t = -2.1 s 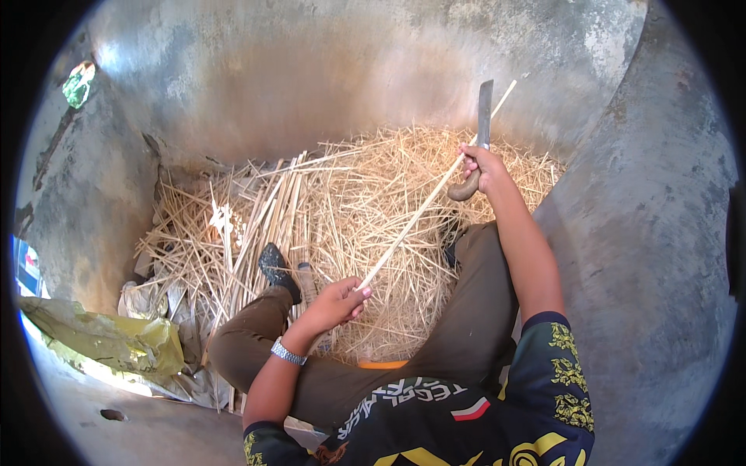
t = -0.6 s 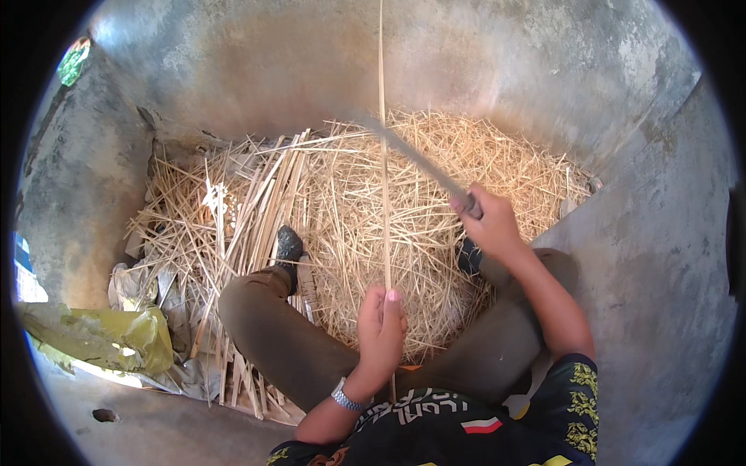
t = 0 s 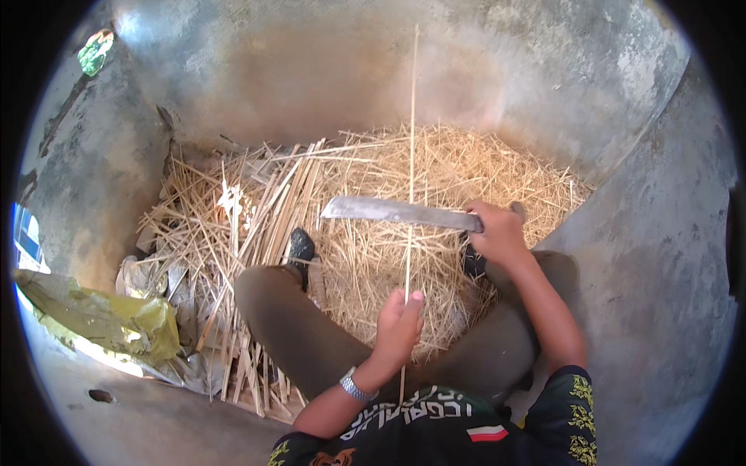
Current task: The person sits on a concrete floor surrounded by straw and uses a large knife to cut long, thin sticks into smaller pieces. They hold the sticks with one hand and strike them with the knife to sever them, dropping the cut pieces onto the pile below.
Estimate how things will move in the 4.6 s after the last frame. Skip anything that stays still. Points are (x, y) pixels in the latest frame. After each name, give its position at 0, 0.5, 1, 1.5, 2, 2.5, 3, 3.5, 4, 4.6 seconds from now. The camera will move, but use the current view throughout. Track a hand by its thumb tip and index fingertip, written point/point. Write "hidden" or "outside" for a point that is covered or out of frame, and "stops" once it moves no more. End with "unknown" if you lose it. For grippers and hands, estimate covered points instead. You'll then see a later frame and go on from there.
large knife with curved wooden handle: (420, 214) (427, 233) (424, 262) (432, 237) (412, 265) (410, 280) (408, 241) (423, 187) (476, 151) (410, 195)
long thin bamboo strip: (410, 221) (419, 225) (434, 228) (435, 229) (395, 237) (400, 231) (408, 221) (385, 219) (406, 221) (431, 215)
left hand: (418, 295)/(414, 306) (425, 298)/(420, 305) (443, 315)/(429, 313) (440, 324)/(426, 323) (414, 301)/(407, 305) (415, 309)/(407, 312) (422, 309)/(414, 313) (414, 312)/(405, 316) (422, 312)/(412, 322) (409, 296)/(412, 325)
right hand: (474, 226)/(473, 216) (487, 251)/(494, 253) (481, 250)/(487, 249) (492, 229)/(500, 235) (463, 250)/(477, 255) (461, 254)/(463, 253) (460, 246)/(467, 242) (463, 206)/(473, 209) (482, 182)/(487, 193) (463, 195)/(469, 198)

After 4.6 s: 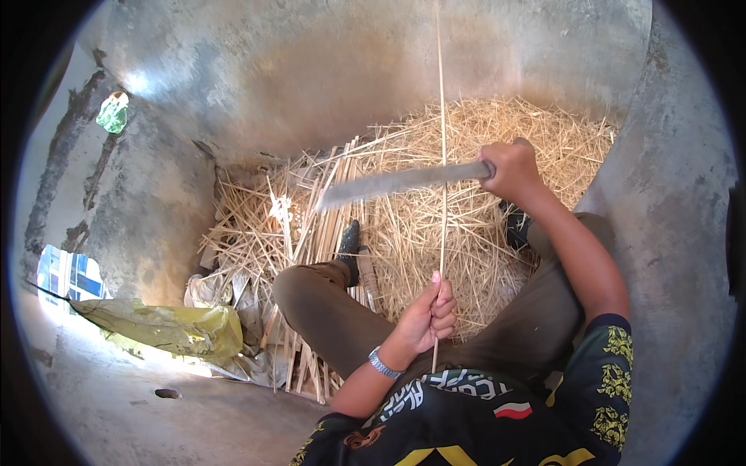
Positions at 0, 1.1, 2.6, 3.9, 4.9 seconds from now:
large knife with curved wooden handle: (425, 176) (426, 231) (499, 94) (432, 200) (430, 167)
long thin bamboo strip: (444, 192) (427, 218) (464, 195) (418, 188) (434, 210)
left hand: (434, 275)/(438, 303) (426, 270)/(432, 294) (448, 278)/(450, 306) (446, 284)/(433, 300) (467, 304)/(455, 299)
right hand: (479, 165)/(485, 167) (462, 210)/(467, 205) (518, 129)/(524, 139) (474, 175)/(478, 169) (484, 169)/(492, 168)

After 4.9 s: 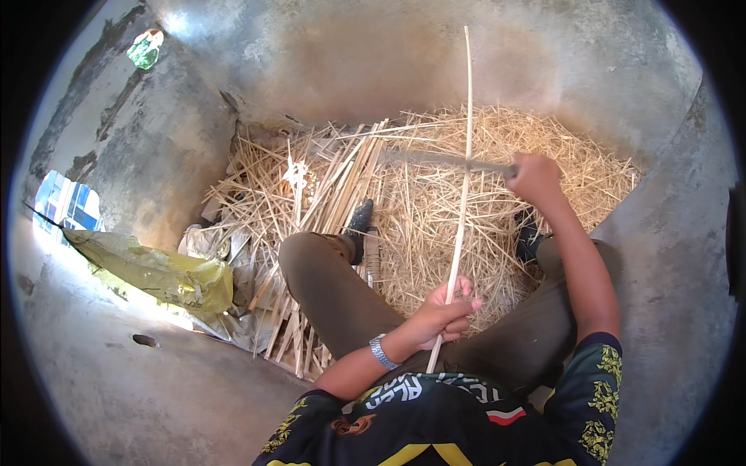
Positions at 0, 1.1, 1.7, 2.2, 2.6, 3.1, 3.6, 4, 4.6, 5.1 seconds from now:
large knife with curved wooden handle: (462, 163) (463, 207) (468, 149) (490, 147) (458, 123) (466, 109) (417, 172) (453, 171) (452, 193) (456, 183)
long thin bamboo strip: (464, 204) (455, 195) (477, 207) (471, 208) (459, 191) (485, 207) (476, 202) (443, 199) stops
left hand: (477, 303)/(466, 295) (472, 305)/(454, 302) (484, 306)/(469, 304) (478, 297)/(466, 296) (451, 255)/(461, 278) (443, 269)/(447, 301) (460, 223)/(465, 240) (433, 223)/(438, 241) (427, 232)/(432, 251) (428, 233)/(433, 252)
right hand: (513, 177)/(521, 178) (508, 179)/(514, 179) (508, 175)/(516, 178) (510, 171)/(516, 176) (482, 185)/(473, 174) (493, 171)/(496, 165) (479, 190)/(496, 180) (509, 161)/(514, 165) (503, 170)/(510, 169) (501, 165)/(508, 165)

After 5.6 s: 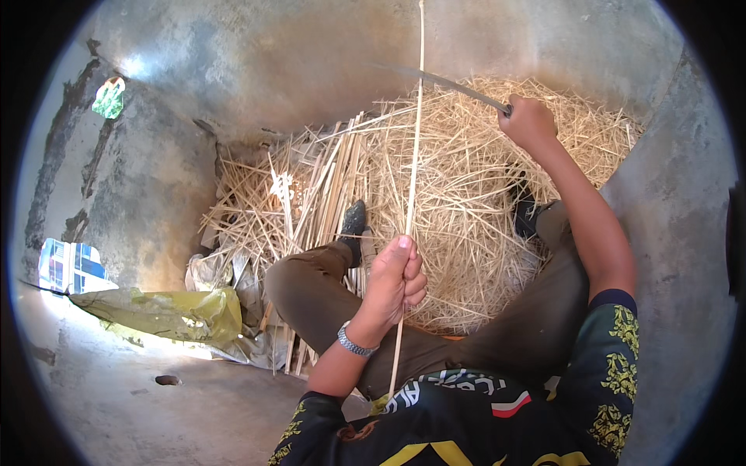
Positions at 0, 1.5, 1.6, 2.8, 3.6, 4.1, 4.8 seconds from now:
large knife with curved wooden handle: (462, 90) (569, 67) (570, 64) (440, 142) (466, 107) (510, 65) (577, 70)
long thin bamboo strip: (411, 203) (466, 219) (455, 216) (401, 205) (421, 211) (432, 203) (514, 218)
left hand: (408, 243)/(415, 262) (411, 330)/(408, 349) (409, 323)/(408, 343) (393, 287)/(400, 300) (403, 309)/(408, 322) (407, 319)/(412, 332) (440, 329)/(447, 347)
right hand: (498, 121)/(504, 122) (562, 100)/(562, 108) (565, 97)/(564, 106) (488, 136)/(497, 135) (511, 112)/(519, 114) (539, 89)/(546, 90) (552, 76)/(552, 80)

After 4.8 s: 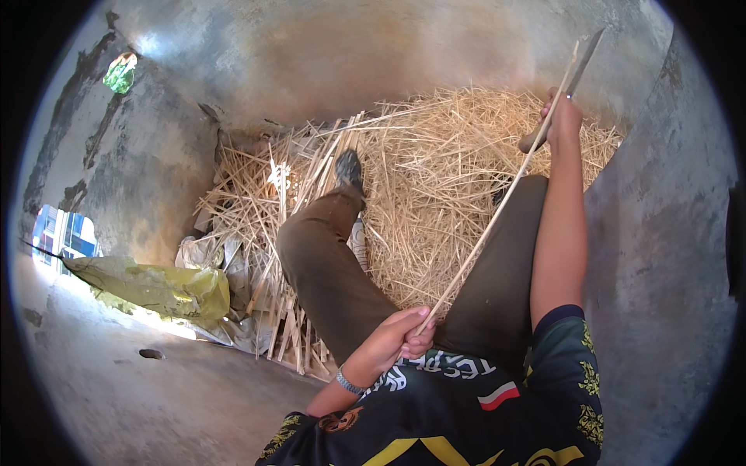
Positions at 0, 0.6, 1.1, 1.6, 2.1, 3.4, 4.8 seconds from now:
large knife with curved wooden handle: (571, 86) (521, 113) (559, 79) (532, 128) (497, 214) (536, 176) (545, 170)
long thin bamboo strip: (499, 212) (428, 256) (420, 263) (417, 257) (398, 260) (444, 261) (476, 259)
left hand: (424, 310)/(429, 327) (411, 296)/(415, 307) (410, 278)/(413, 290) (404, 280)/(409, 291) (389, 284)/(396, 291) (406, 311)/(404, 315) (446, 294)/(437, 302)
right hand: (547, 90)/(547, 94) (513, 115)/(519, 123) (556, 112)/(581, 129) (534, 186)/(556, 208) (483, 258)/(496, 271) (519, 204)/(522, 214) (542, 212)/(544, 221)

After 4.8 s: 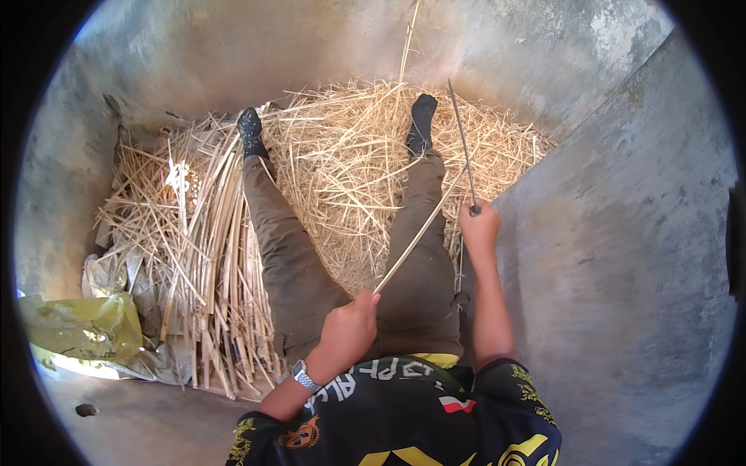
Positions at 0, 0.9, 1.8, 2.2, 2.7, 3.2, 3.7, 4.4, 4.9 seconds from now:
large knife with curved wooden handle: (467, 163) (467, 232) (372, 207) (500, 139) (474, 176) (360, 203) (372, 209) (424, 151) (462, 124)
long thin bamboo strip: (402, 259) (341, 305) (374, 225) (413, 287) (368, 228) (368, 218) (378, 224) (385, 214) (391, 215)
left hand: (375, 300)/(366, 308) (340, 313)/(327, 324) (352, 260)/(344, 288) (390, 297)/(377, 325) (343, 262)/(342, 289) (353, 251)/(353, 277) (359, 256)/(360, 278) (363, 255)/(361, 279) (362, 261)/(363, 281)
right hand: (465, 205)/(467, 213) (468, 248)/(472, 252) (428, 210)/(432, 218) (481, 181)/(481, 191) (449, 218)/(450, 231) (414, 211)/(418, 205) (423, 212)/(429, 205) (449, 192)/(456, 195) (462, 165)/(463, 173)

